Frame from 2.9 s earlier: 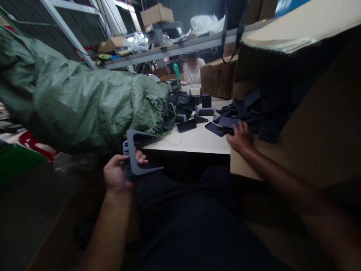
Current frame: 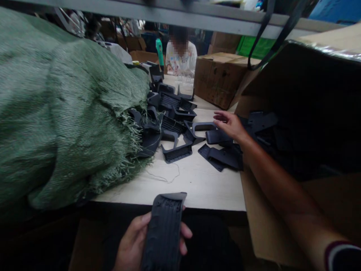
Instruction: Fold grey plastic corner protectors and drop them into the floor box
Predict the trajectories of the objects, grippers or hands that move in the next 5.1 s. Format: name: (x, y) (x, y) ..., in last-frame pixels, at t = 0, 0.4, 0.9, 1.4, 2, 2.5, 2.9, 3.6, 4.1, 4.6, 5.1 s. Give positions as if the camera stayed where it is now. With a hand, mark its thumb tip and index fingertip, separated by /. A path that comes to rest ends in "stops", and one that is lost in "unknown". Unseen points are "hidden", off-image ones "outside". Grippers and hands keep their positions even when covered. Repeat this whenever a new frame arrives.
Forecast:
grey ribbed U-shaped plastic bracket: (165, 232) (163, 229) (166, 221) (154, 213) (148, 211) (141, 210) (142, 214) (147, 220) (147, 227) (146, 225) (156, 225)
grey plastic cover plate with keyhole: (225, 157) (221, 157) (210, 161) (196, 179) (165, 211) (156, 215) (154, 226) (157, 241) (155, 237) (155, 229) (157, 234)
left hand: (154, 211)/(182, 210) (147, 199)/(178, 197) (141, 202)/(175, 196) (161, 224)/(166, 192) (134, 203)/(155, 187) (132, 204)/(155, 189) (136, 213)/(159, 192) (129, 212)/(157, 187) (139, 199)/(142, 204) (134, 190)/(135, 193) (137, 202)/(147, 211)
right hand: (213, 123)/(212, 114) (221, 164)/(218, 151) (205, 173)/(207, 152) (198, 190)/(196, 173) (169, 232)/(168, 199) (155, 237)/(154, 205) (160, 223)/(161, 199) (160, 222)/(158, 219) (153, 236)/(154, 222) (167, 208)/(167, 218) (156, 209)/(175, 217)

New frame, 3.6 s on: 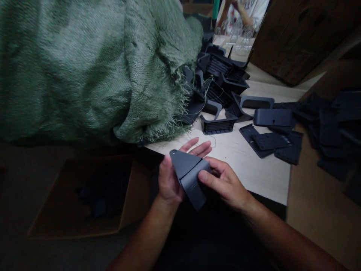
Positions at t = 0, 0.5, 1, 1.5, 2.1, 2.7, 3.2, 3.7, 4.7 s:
grey ribbed U-shaped plastic bracket: (185, 167) (183, 175) (180, 175) (191, 176) (182, 163) (189, 171) (188, 178) (190, 185) (202, 181)
grey plastic cover plate with keyhole: (196, 185) (191, 184) (189, 179) (193, 182) (188, 160) (195, 188) (196, 190) (196, 194) (203, 187)
left hand: (173, 151)/(196, 143) (177, 150)/(179, 155) (172, 143)/(173, 145) (177, 150)/(182, 163) (175, 159)/(173, 164) (193, 155)/(194, 156) (187, 158)/(189, 161) (186, 159)/(186, 156) (185, 163)/(185, 172)
right hand: (198, 173)/(193, 171) (188, 183)/(188, 174) (202, 167)/(198, 177) (193, 162)/(208, 179) (216, 155)/(212, 163) (194, 191)/(189, 174) (196, 193)/(192, 178) (202, 187)/(194, 186) (205, 167)/(204, 175)

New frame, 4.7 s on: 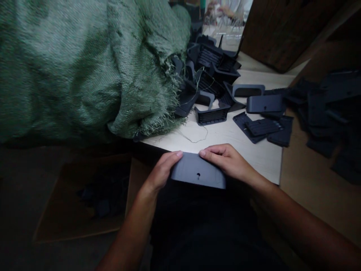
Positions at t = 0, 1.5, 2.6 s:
grey ribbed U-shaped plastic bracket: (197, 167) (185, 161) (104, 183)
grey plastic cover plate with keyhole: (199, 172) (193, 169) (117, 185)
left hand: (181, 151)/(181, 161) (180, 147)/(186, 147) (82, 177)/(84, 174)
right hand: (200, 153)/(199, 162) (184, 179)/(187, 169) (167, 147)/(167, 154)

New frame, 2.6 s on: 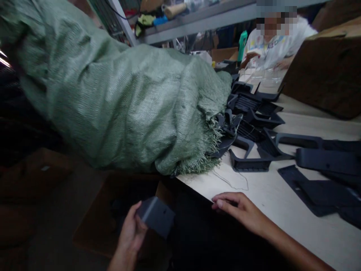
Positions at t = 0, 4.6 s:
left hand: (136, 204)/(139, 202) (201, 174)/(198, 166)
right hand: (216, 203)/(210, 204) (257, 189)/(254, 176)

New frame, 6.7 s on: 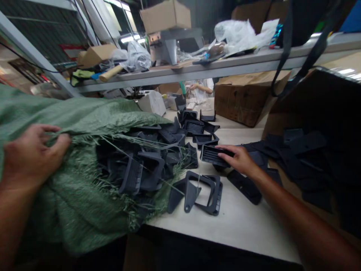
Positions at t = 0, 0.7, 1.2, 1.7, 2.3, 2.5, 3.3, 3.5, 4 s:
green woven sack: (46, 166) (1, 171) outside outside (5, 175) outside outside outside (9, 166)
grey ribbed U-shaped plastic bracket: (215, 156) (210, 142) (219, 146) stops
right hand: (219, 154)/(215, 147) (206, 144)/(205, 138) (157, 142)/(161, 145) (179, 91)/(183, 95) (173, 134)/(175, 133) (168, 189)/(167, 186) (154, 220)/(153, 193) (130, 260)/(129, 226) outside/(97, 254)

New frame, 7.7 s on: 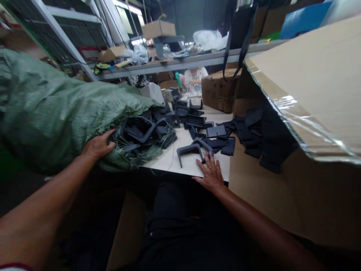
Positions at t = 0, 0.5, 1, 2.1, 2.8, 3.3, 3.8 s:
green woven sack: (73, 113) (67, 113) (91, 117) stops
grey ribbed U-shaped plastic bracket: (169, 139) (169, 139) (169, 139) (174, 137) (174, 134) (171, 136) (181, 131)
left hand: (115, 140)/(113, 130) (122, 137)/(121, 128) (150, 149)/(151, 140) (166, 143)/(168, 141) (165, 136)/(165, 134) (162, 137)/(162, 135) (158, 133)/(160, 134)
right hand: (195, 178)/(197, 160) (196, 176)/(195, 159) (196, 175)/(194, 156) (197, 170)/(198, 155) (196, 145)/(198, 133) (176, 131)/(174, 123) (183, 128)/(184, 128)

